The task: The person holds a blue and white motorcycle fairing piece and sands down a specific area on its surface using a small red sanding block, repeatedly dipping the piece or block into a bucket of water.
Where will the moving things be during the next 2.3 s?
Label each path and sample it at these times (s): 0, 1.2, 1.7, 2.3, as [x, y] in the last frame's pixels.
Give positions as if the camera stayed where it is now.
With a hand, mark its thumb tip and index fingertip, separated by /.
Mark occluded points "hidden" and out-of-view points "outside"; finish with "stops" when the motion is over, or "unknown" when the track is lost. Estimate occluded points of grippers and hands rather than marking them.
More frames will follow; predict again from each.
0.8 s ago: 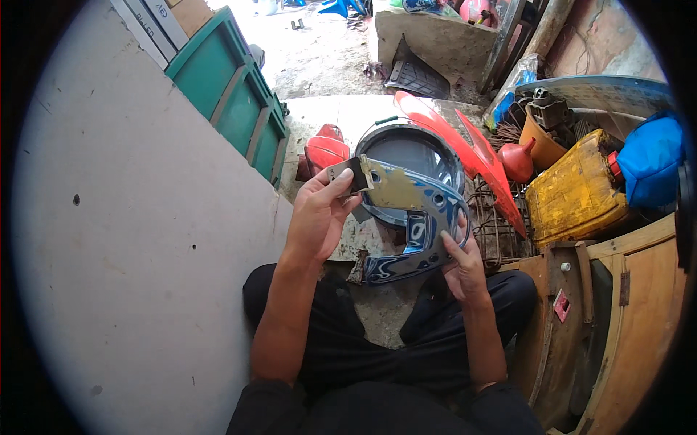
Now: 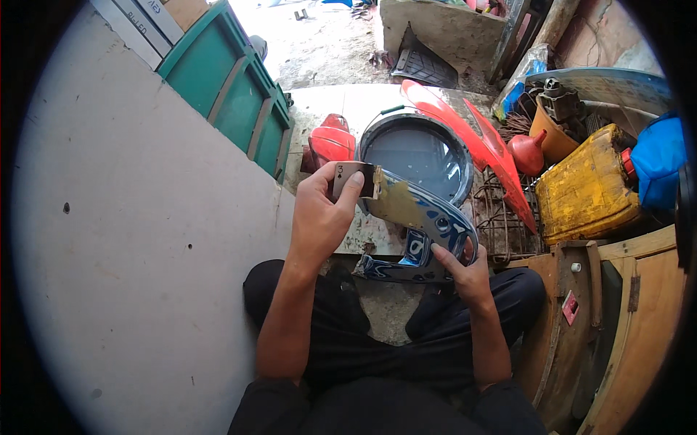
small sanding block: [354, 178] [378, 165] [383, 170] [374, 161]
left hand: [360, 174]/[364, 174] [377, 190]/[380, 166] [387, 188]/[394, 169] [368, 177]/[371, 156]

